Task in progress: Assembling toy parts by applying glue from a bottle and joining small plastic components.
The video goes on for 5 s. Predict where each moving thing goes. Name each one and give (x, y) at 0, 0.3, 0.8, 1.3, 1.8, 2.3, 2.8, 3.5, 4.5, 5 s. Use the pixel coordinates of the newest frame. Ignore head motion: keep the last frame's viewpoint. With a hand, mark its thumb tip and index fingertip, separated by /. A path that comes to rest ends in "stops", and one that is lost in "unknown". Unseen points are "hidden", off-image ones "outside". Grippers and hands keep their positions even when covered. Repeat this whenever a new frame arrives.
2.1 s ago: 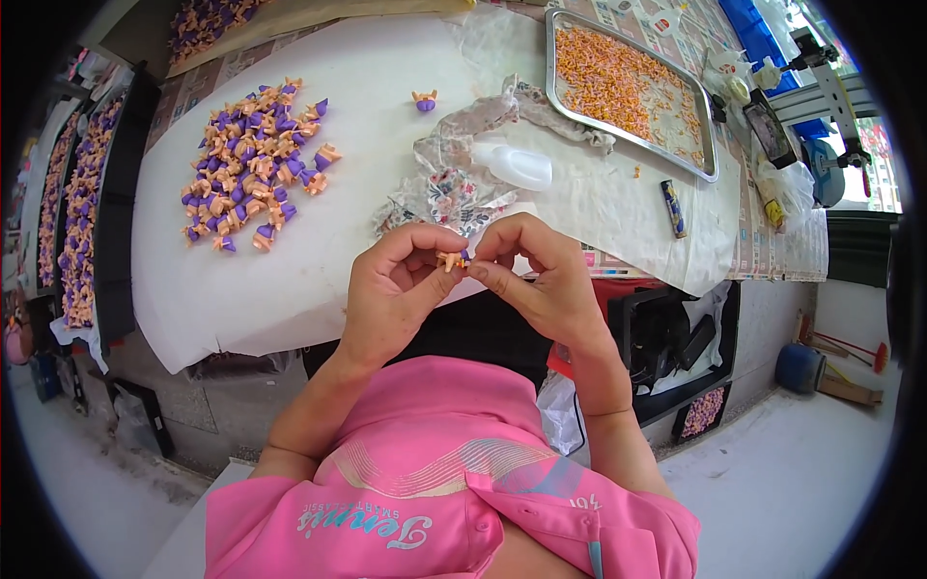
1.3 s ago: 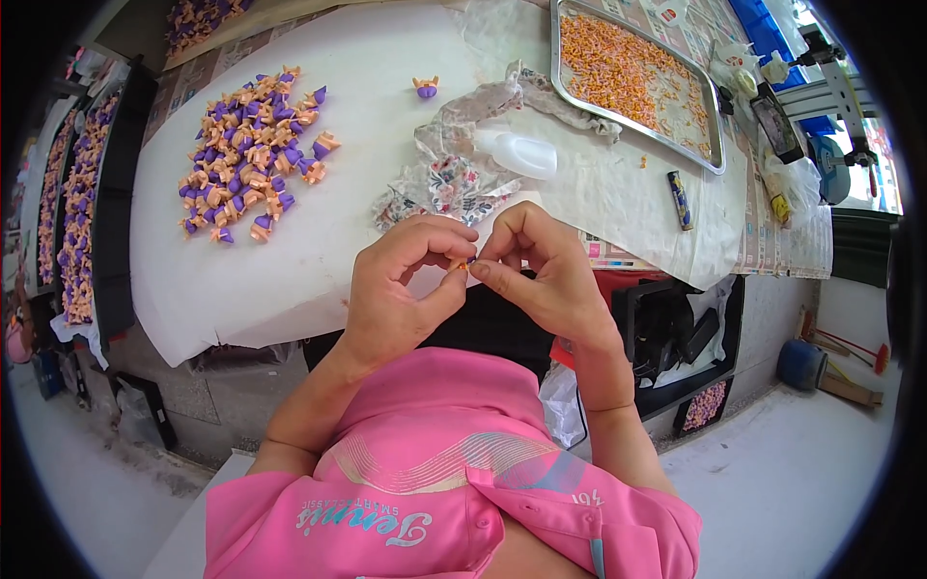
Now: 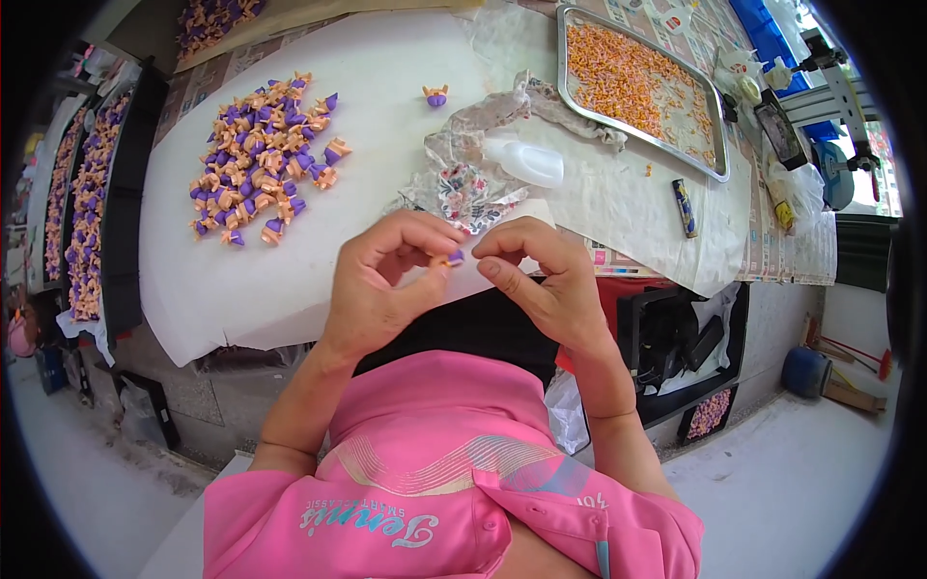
purple and peach toy figure: (448, 261) (411, 248) (354, 230) (306, 215) stops
purple and peach toy figure: (435, 97) (435, 97) (435, 97) (463, 154) (468, 213) (468, 219) (467, 219) (465, 220) (463, 226) (462, 229)
white plastic glue bottle: (529, 162) (529, 162) (528, 165) (576, 164) (589, 243) (570, 247) (572, 247) (573, 202) (536, 146) (536, 146)
left hand: (439, 267)/(448, 246) (318, 219)/(320, 204) (423, 88)/(429, 68) (462, 156)/(464, 137) (471, 224)/(467, 199) stops
right hand: (487, 265)/(491, 253) (552, 180)/(556, 162) (524, 184)/(541, 146) (561, 175)/(582, 154) (566, 253)/(595, 225) (547, 255)/(579, 226) (548, 257)/(577, 230) (573, 203)/(589, 187) (605, 93)/(607, 93) (555, 165)/(557, 157)

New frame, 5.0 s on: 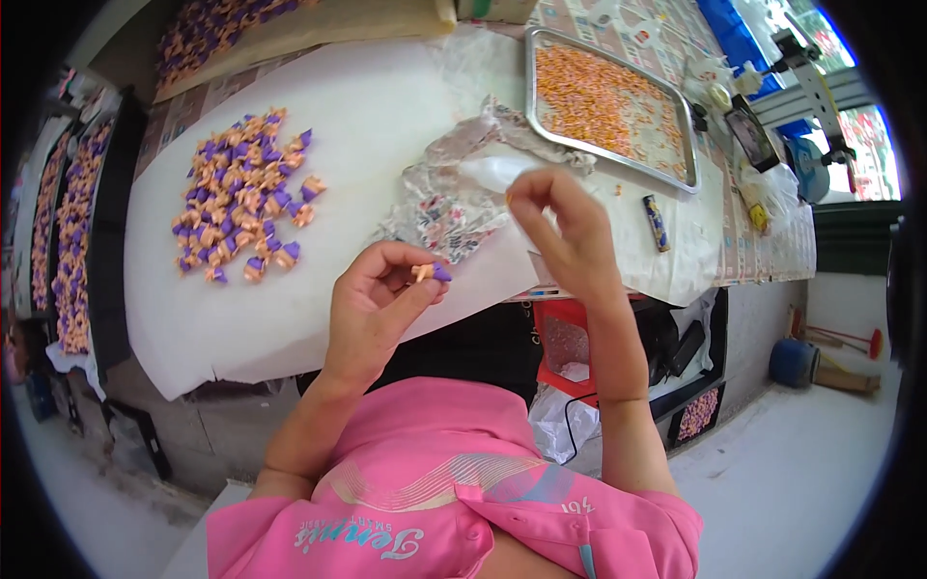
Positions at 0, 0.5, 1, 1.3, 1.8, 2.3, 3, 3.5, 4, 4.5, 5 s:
purple and peach toy figure: (430, 272) (436, 291) (445, 298) (453, 303) (462, 308) (466, 316) (463, 312) (452, 315) (431, 310) (385, 337) hidden
tiny orange plastic part: (508, 195) (449, 296) (456, 302) (464, 306) (469, 310) (471, 318) hidden hidden hidden hidden hidden
left hand: (434, 285)/(427, 261) (443, 301)/(443, 276) (448, 303)/(451, 285) (453, 311)/(457, 289) (457, 316)/(468, 296) (466, 322)/(471, 306) (462, 324)/(466, 302) (453, 327)/(457, 307) (422, 310)/(432, 293) (375, 334)/(385, 316) (245, 288)/(215, 261)
right hand: (516, 205)/(517, 197) (459, 302)/(470, 287) (466, 306)/(480, 298) (473, 309)/(487, 302) (479, 313)/(498, 306) (481, 322)/(504, 314) (481, 323)/(488, 301) (473, 322)/(476, 297) (457, 323)/(459, 299) (408, 347)/(404, 325) (325, 346)/(294, 277)

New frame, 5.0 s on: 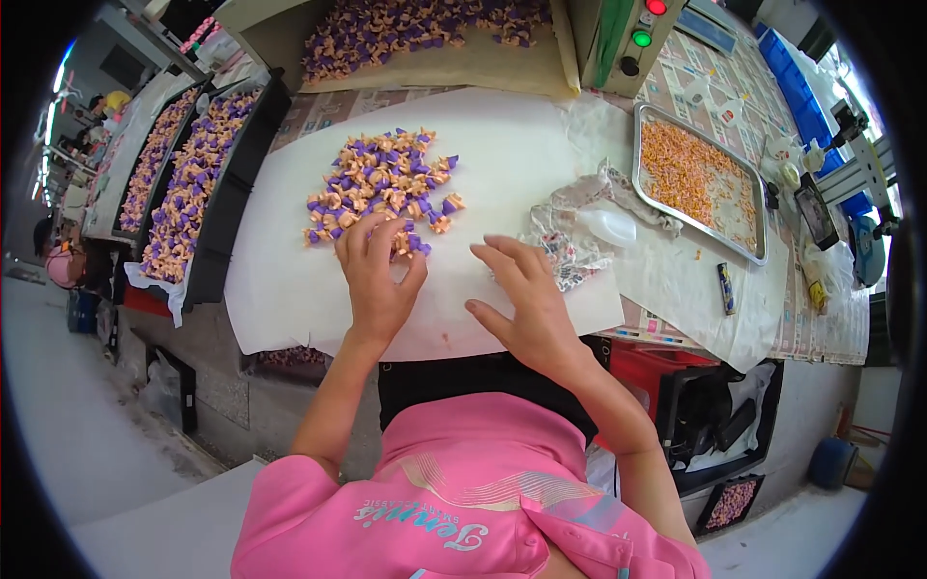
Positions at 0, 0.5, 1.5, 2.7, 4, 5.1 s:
handful of purple and peach toys: hidden (329, 208) (267, 153) (117, 149) hidden hidden
handful of purple and peach toys: hidden hidden (194, 104) (194, 104) (287, 105) (238, 111)
left hand: (417, 255)/(403, 225) (343, 238)/(273, 188) (248, 137)/(257, 123) (112, 156)/(108, 154) (306, 111)/(304, 87) (250, 102)/(251, 98)
right hand: (478, 310)/(479, 249) (359, 245)/(382, 142) (268, 118)/(274, 112) (111, 126)/(114, 138) (317, 149)/(316, 85) (242, 136)/(262, 100)

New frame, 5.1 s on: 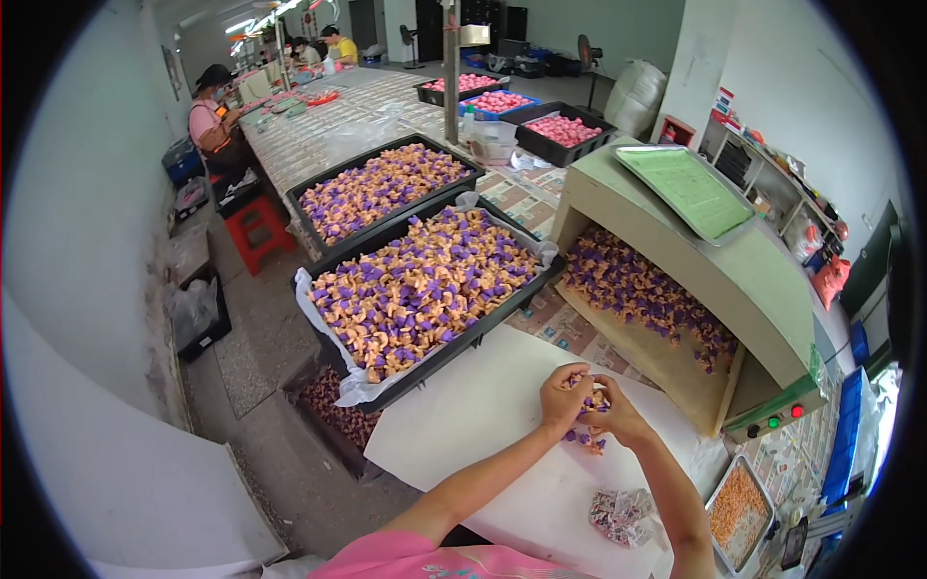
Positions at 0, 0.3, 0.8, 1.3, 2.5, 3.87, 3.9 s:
handful of purple and peach toys: (591, 397) (579, 382) (427, 275) hidden hidden hidden hidden
small bunch of purple and peach toys: (587, 440) (587, 440) (587, 440) (587, 440) (614, 446) hidden hidden
left hand: (587, 377)/(585, 367) (572, 360)/(570, 348) (411, 247)/(412, 242) (379, 280)/(373, 269) (594, 439)/(603, 428) (483, 302)/(459, 255) (483, 299)/(459, 254)
right hand: (582, 420)/(592, 380) (569, 405)/(577, 361) (415, 290)/(422, 262) (432, 311)/(431, 278) (594, 456)/(597, 436) (582, 537)/(581, 521) (580, 537)/(578, 520)

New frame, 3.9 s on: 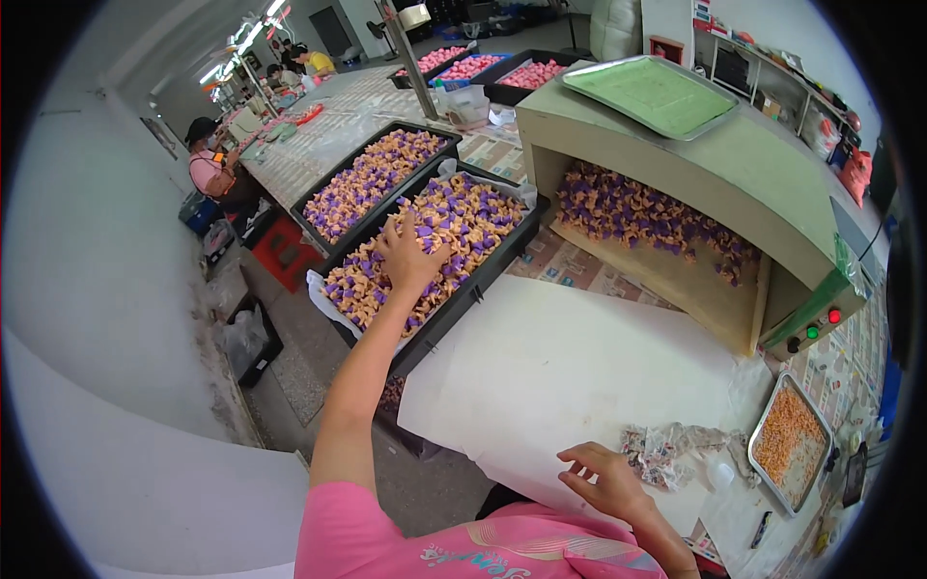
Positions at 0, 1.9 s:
left hand: (444, 250)/(411, 215) (423, 286)/(416, 269)
right hand: (566, 477)/(564, 458) (606, 517)/(608, 498)

